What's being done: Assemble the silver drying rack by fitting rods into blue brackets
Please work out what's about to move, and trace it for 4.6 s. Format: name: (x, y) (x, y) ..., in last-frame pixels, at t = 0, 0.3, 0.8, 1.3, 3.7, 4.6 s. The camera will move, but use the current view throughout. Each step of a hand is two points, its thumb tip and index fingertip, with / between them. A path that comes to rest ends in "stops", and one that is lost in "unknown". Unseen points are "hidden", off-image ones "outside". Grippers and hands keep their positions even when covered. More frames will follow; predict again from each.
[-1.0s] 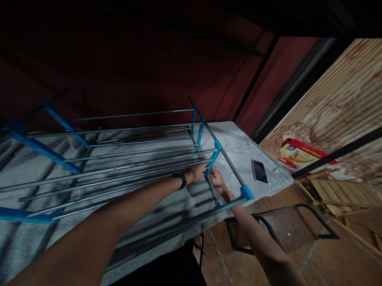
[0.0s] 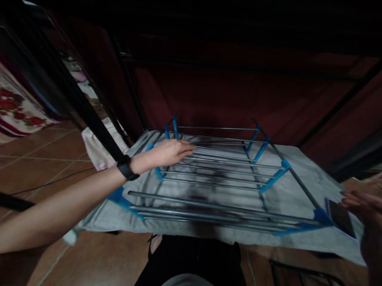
silver drying rack with blue brackets: (216, 176) (211, 173) (208, 172) (209, 171) (217, 172) (217, 172)
left hand: (192, 155)/(197, 152) (152, 144)/(152, 144) (153, 150)/(154, 154) (153, 149)/(157, 151) (162, 147)/(166, 154) (162, 147)/(166, 154)

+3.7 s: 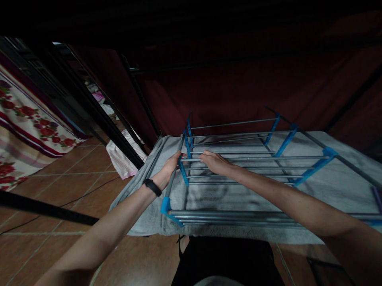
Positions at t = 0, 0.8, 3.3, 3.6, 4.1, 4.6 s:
silver drying rack with blue brackets: (240, 169) (240, 169) (238, 158) stops
left hand: (181, 151)/(185, 156) (181, 151)/(186, 157) (318, 162)/(314, 156) (318, 162)/(318, 160) (319, 157)/(320, 157) (319, 157)/(318, 158)
right hand: (201, 160)/(200, 164) (200, 163)/(199, 162) (348, 155)/(335, 151) (336, 159)/(323, 153) (329, 158)/(321, 153) unknown

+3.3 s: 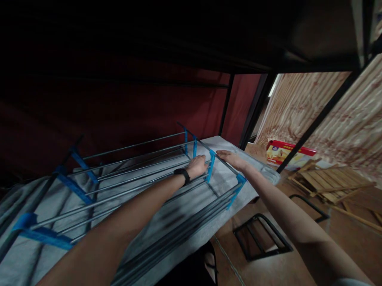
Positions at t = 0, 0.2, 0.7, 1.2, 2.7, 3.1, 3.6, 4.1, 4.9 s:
silver drying rack with blue brackets: (149, 184) (153, 186) (150, 186) (150, 186) (150, 186) (150, 185) (150, 185) (146, 195) (155, 196)
right hand: (218, 156)/(214, 155) (215, 160)/(209, 157) (211, 161)/(208, 158) unknown

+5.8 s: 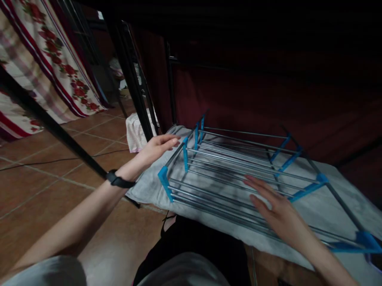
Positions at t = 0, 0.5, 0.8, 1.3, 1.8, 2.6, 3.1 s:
left hand: (179, 141)/(181, 139) (160, 167)/(174, 172) (162, 167)/(173, 175) (165, 169)/(174, 180) (168, 169)/(176, 179) stops
right hand: (252, 199)/(242, 183) (197, 191)/(188, 185) (195, 191)/(188, 187) (198, 193)/(190, 185) (200, 193)/(192, 184) (202, 194)/(192, 185) (204, 195)/(193, 185)

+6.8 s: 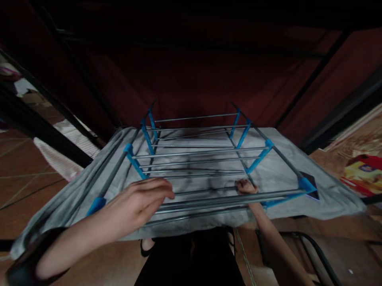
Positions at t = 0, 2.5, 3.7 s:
silver drying rack with blue brackets: (196, 164) (191, 156) (191, 158)
left hand: (159, 201)/(162, 196) (243, 168)/(247, 166) (243, 170)/(247, 166)
right hand: (242, 183)/(242, 184) (248, 167)/(247, 166) (247, 169)/(246, 168)

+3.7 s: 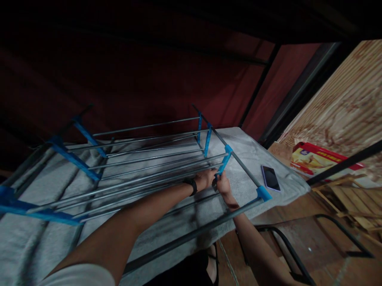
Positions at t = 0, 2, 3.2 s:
silver drying rack with blue brackets: (154, 175) (154, 192) (149, 200)
right hand: (219, 176)/(218, 174) (214, 228)/(213, 213) (210, 227)/(203, 216)

